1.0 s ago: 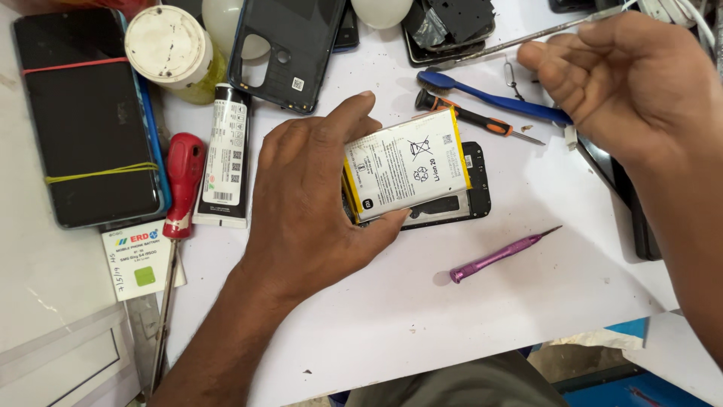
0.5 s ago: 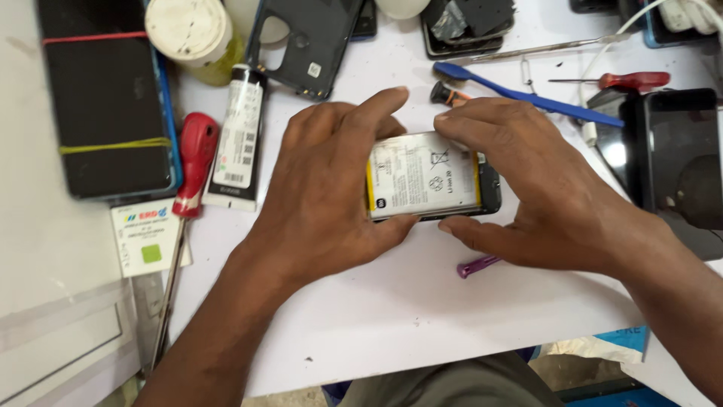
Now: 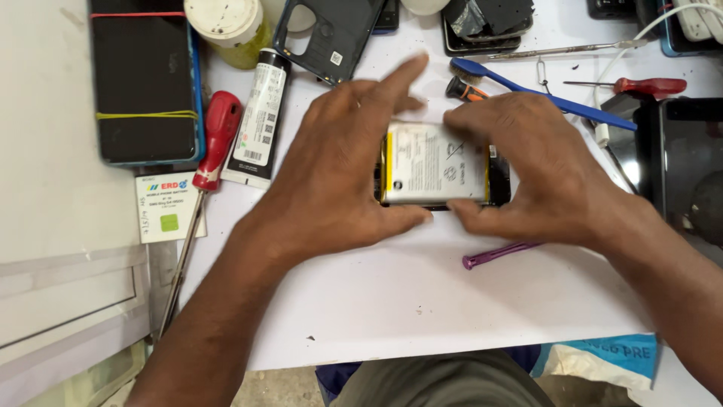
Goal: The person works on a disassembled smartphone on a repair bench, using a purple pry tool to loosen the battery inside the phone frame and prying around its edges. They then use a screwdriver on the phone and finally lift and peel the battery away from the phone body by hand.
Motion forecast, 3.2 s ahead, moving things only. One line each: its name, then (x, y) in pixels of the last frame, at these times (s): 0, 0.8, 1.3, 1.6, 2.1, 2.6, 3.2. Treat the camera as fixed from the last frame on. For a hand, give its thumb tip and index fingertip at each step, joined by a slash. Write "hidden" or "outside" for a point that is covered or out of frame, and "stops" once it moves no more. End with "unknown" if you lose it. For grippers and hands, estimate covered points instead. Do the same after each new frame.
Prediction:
white phone battery with yellow edges: (437, 164) (479, 165) (481, 187) (480, 190) stops
opened black smartphone body: (420, 205) (436, 201) (441, 190) (444, 193) stops
left hand: (418, 221)/(415, 60) (367, 184)/(383, 117) (373, 168)/(377, 128) (380, 173)/(377, 137) (395, 175)/(382, 139) stops
right hand: (464, 207)/(455, 118) (507, 209)/(498, 116) (516, 228)/(500, 126) (513, 231)/(501, 129) (513, 233)/(492, 137) stops

